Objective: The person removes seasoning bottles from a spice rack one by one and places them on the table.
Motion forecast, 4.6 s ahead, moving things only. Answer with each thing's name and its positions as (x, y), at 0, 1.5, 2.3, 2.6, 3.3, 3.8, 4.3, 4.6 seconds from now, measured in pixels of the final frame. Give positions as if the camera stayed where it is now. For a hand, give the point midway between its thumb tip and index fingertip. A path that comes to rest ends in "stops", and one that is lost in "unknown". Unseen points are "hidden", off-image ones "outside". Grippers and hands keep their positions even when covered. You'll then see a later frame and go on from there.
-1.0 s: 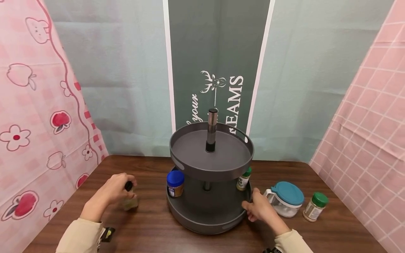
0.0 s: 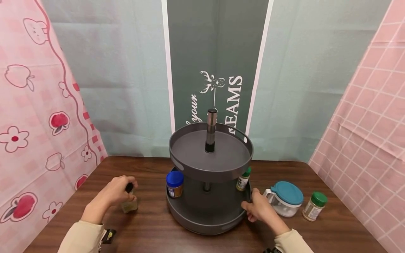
blue-lidded jar: (175, 183) (175, 183) (175, 183) (175, 183) (175, 186) (176, 190) (178, 195) (180, 197)
green-capped spice bottle: (243, 180) (243, 180) (243, 180) (243, 180) (242, 179) (238, 178) (235, 178) hidden
left hand: (138, 196) (161, 191) (164, 196) (165, 197) (164, 200) (164, 212) (173, 226) (179, 234)
right hand: (253, 201) (226, 202) (194, 226) (196, 229) (203, 231) (213, 231) (223, 231) (228, 230)

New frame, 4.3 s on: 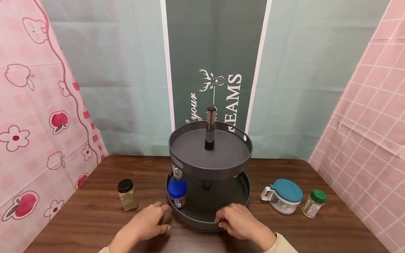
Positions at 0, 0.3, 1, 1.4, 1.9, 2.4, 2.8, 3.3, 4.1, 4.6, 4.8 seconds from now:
blue-lidded jar: (178, 193) (180, 195) (183, 199) (182, 199) (182, 199) (182, 199) (182, 199) (182, 199) (188, 203) (194, 206) (197, 206)
green-capped spice bottle: (177, 171) (176, 171) (173, 172) (173, 173) (173, 173) (173, 173) (173, 173) (173, 173) (171, 178) (171, 183) (172, 185)
left hand: (173, 224) (179, 231) (186, 239) (182, 238) (176, 228) (169, 215) (166, 203) (166, 201) (166, 213) (173, 225) (175, 230)
right hand: (223, 228) (228, 227) (235, 225) (233, 224) (225, 217) (204, 224) (197, 225) (198, 225) (211, 228) (221, 227) (225, 227)

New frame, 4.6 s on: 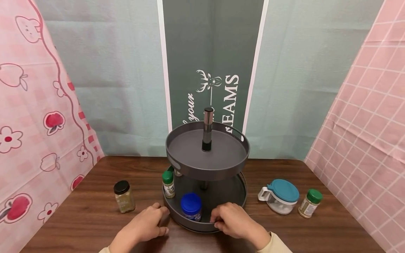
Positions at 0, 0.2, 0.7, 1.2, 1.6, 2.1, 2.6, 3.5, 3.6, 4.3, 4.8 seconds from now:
blue-lidded jar: (192, 207) (194, 207) (199, 209) (200, 209) (200, 209) (200, 209) (200, 209) (201, 209) stops
left hand: (170, 227) (173, 231) (177, 237) (177, 237) (179, 232) (188, 218) (195, 210) (212, 210) stops
right hand: (219, 228) (222, 228) (229, 227) (229, 226) (226, 211) (243, 188) (249, 195) (250, 200) stops

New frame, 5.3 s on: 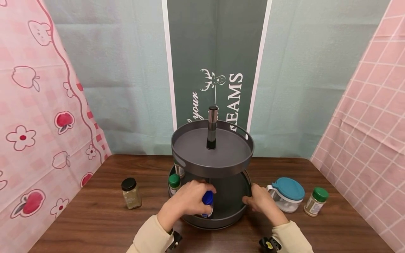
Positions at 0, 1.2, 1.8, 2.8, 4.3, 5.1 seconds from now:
blue-lidded jar: (207, 203) (205, 200) (195, 204) (169, 206) (158, 186) (156, 184)
left hand: (217, 204) (215, 201) (205, 204) (178, 206) (165, 181) (163, 180)

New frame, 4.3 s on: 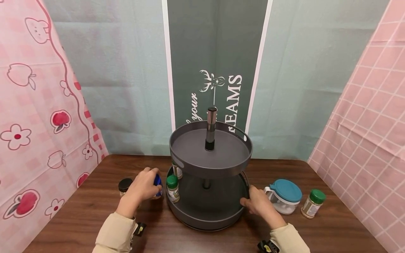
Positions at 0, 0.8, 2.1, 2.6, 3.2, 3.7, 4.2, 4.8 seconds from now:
left hand: (163, 182) (161, 181) (162, 178) (167, 180) (181, 183) (181, 188) (180, 188) (178, 181)

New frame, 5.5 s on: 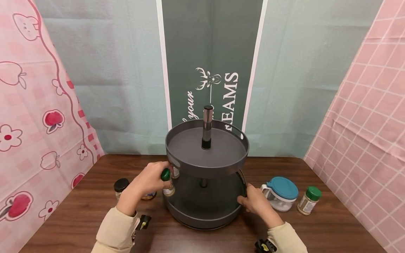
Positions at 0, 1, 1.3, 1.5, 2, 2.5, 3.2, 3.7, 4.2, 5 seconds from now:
green-capped spice bottle: (167, 182) (144, 197) (141, 199) (141, 201) (141, 203) (141, 203) (140, 204) (141, 208) stops
left hand: (173, 179) (150, 194) (147, 197) (147, 199) (148, 202) (148, 202) (146, 203) (152, 197) (159, 191) (169, 190)
right hand: (251, 194) (251, 193) (251, 193) (251, 194) (251, 194) (251, 194) (251, 193) (249, 191) (240, 189) (204, 214)

